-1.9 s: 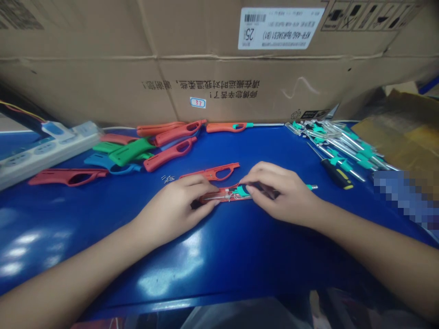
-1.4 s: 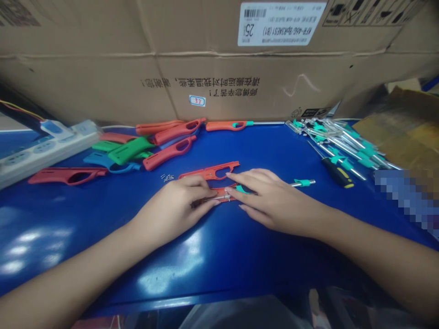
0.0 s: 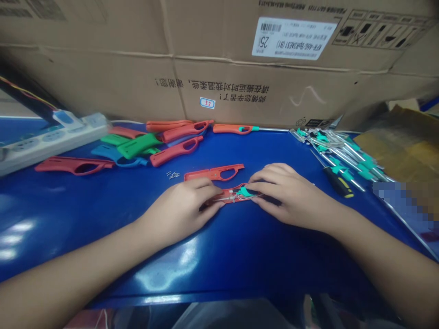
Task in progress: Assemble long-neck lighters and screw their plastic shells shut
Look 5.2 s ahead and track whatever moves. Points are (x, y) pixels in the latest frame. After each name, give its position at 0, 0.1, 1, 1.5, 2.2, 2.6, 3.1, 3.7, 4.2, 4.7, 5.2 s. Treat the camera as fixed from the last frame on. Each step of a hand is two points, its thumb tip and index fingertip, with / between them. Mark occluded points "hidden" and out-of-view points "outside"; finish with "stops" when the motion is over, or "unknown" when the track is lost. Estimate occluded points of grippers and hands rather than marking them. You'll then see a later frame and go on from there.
red plastic shell half: (214, 174) (214, 174) (214, 174) (214, 174) (214, 174) (221, 172) (215, 176) (219, 164) (229, 190) (228, 195) (229, 191)
left hand: (221, 203)/(225, 196) (221, 202)/(226, 193) (229, 216)/(244, 202) (229, 216)/(242, 200) (229, 216)/(243, 202) (216, 191)/(227, 185) (197, 186)/(205, 182) (206, 176)/(214, 167) (223, 197)/(226, 186) (220, 205)/(224, 196) (218, 199)/(225, 188)
right hand: (254, 198)/(245, 192) (253, 198)/(245, 192) (250, 196)/(241, 192) (256, 194)/(242, 192) (255, 192)/(240, 182) (260, 185)/(243, 174) (262, 185)/(244, 175) (256, 187)/(243, 164) (249, 199)/(243, 181) (248, 201)/(239, 187) (248, 197)/(242, 190)

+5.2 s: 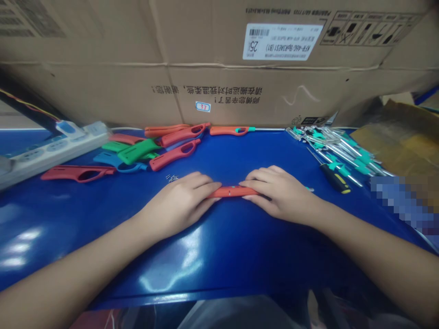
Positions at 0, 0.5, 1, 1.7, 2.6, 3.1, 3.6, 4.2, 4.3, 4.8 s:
red long-neck lighter body with metal neck: (232, 193) (234, 187) (233, 202) (232, 194) (228, 178) (228, 185) (230, 192) (234, 185) (234, 185) (235, 194)
red plastic shell half: (227, 191) (229, 185) (228, 200) (227, 193) (223, 178) (223, 184) (225, 192) (229, 185) (229, 184) (231, 195)
left hand: (216, 199)/(223, 189) (216, 195)/(222, 181) (226, 214)/(224, 195) (221, 205)/(221, 193) (215, 191)/(213, 181) (223, 195)/(216, 195) (225, 203)/(220, 200) (219, 194)/(226, 177) (218, 192)/(227, 173) (223, 199)/(227, 193)
right hand: (246, 196)/(240, 190) (249, 189)/(252, 186) (243, 211)/(235, 193) (254, 197)/(253, 194) (272, 172)/(269, 170) (263, 185)/(257, 180) (266, 187)/(259, 189) (264, 186)/(259, 178) (260, 191)/(257, 177) (255, 199)/(261, 197)

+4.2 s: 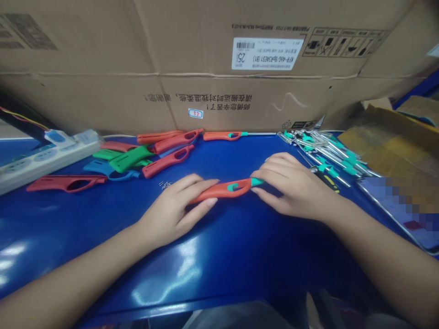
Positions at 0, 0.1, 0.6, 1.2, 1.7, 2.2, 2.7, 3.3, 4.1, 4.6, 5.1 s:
red long-neck lighter body with metal neck: (226, 190) (227, 190) (227, 199) (230, 206) (233, 201) (238, 209) (236, 216) (227, 206) (235, 201) stops
red plastic shell half: (222, 190) (222, 189) (224, 200) (226, 206) (229, 201) (234, 208) (232, 216) (225, 207) (231, 201) stops
black and yellow screwdriver: (327, 180) (327, 180) (327, 180) (327, 180) (295, 181) (256, 182) (206, 184) (145, 181) (252, 158) (252, 165) (251, 167)
small silver screw: hidden hidden hidden hidden hidden hidden hidden hidden (210, 177) (213, 194) (212, 197)
left hand: (212, 199)/(219, 182) (210, 198)/(219, 178) (216, 205)/(220, 198) (217, 203)/(216, 214) (218, 214)/(222, 196) (219, 218)/(223, 202) (224, 231)/(224, 214) (219, 220)/(219, 202) (230, 221)/(228, 193) (218, 204)/(217, 193) (215, 201)/(216, 202)
right hand: (255, 191)/(251, 183) (252, 196)/(249, 182) (247, 203)/(254, 202) (243, 203)/(251, 202) (257, 187)/(268, 188) unknown

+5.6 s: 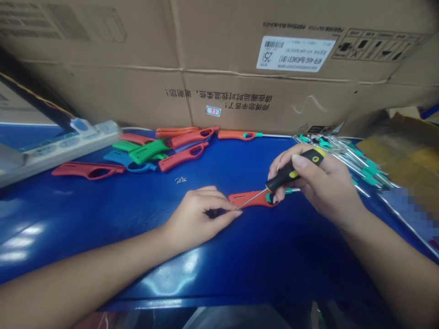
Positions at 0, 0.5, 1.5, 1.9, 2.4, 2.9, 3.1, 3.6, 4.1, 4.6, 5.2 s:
red long-neck lighter body with metal neck: (252, 198) (252, 198) (254, 199) (254, 200) (255, 199) (255, 199) (255, 199) (256, 201) (256, 202) (256, 203) (270, 201)
red plastic shell half: (249, 198) (249, 198) (250, 200) (250, 200) (251, 199) (251, 199) (252, 199) (253, 201) (253, 202) (252, 203) (267, 201)
black and yellow screwdriver: (292, 171) (289, 176) (297, 167) (309, 165) (308, 166) (299, 170) (297, 169) (292, 175) (289, 178) (284, 179) (281, 162)
left hand: (241, 214)/(242, 214) (243, 217)/(242, 218) (239, 208)/(242, 208) (242, 212)/(242, 198) (239, 209)/(241, 206) (242, 214)/(246, 196) (239, 214)/(243, 189) (239, 215)/(245, 193) (240, 216)/(246, 193) (241, 216)/(247, 194) (259, 214)/(266, 202)
right hand: (289, 156)/(282, 170) (271, 195)/(288, 144) (273, 184)/(306, 143) (285, 171)/(322, 142) (284, 174)/(322, 142) (277, 183)/(303, 148) (275, 181)/(301, 146) (273, 187)/(290, 152) (270, 194)/(290, 155) (263, 196)/(281, 157) (268, 170)/(260, 134)

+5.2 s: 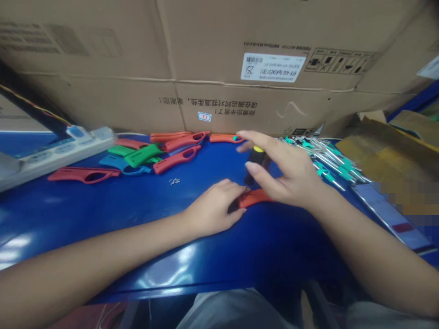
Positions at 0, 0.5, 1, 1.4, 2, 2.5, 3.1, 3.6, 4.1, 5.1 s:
black and yellow screwdriver: (255, 163) (262, 163) (263, 171) (261, 168) (264, 170) (266, 166) (261, 165) (269, 171) (262, 165) (261, 164)
right hand: (246, 169)/(237, 140) (258, 166)/(251, 139) (263, 172)/(248, 149) (269, 168)/(248, 148) (269, 169)/(252, 151) (264, 165)/(254, 149) (264, 170)/(251, 147) (256, 174)/(249, 154) (264, 166)/(249, 144) (261, 168)/(248, 143)

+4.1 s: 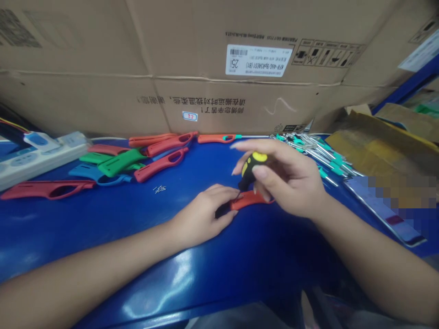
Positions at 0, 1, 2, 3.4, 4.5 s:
right hand: (254, 171)/(235, 146) (251, 172)/(235, 145) (253, 175)/(234, 158) (251, 170)/(238, 153) (257, 167)/(236, 150)

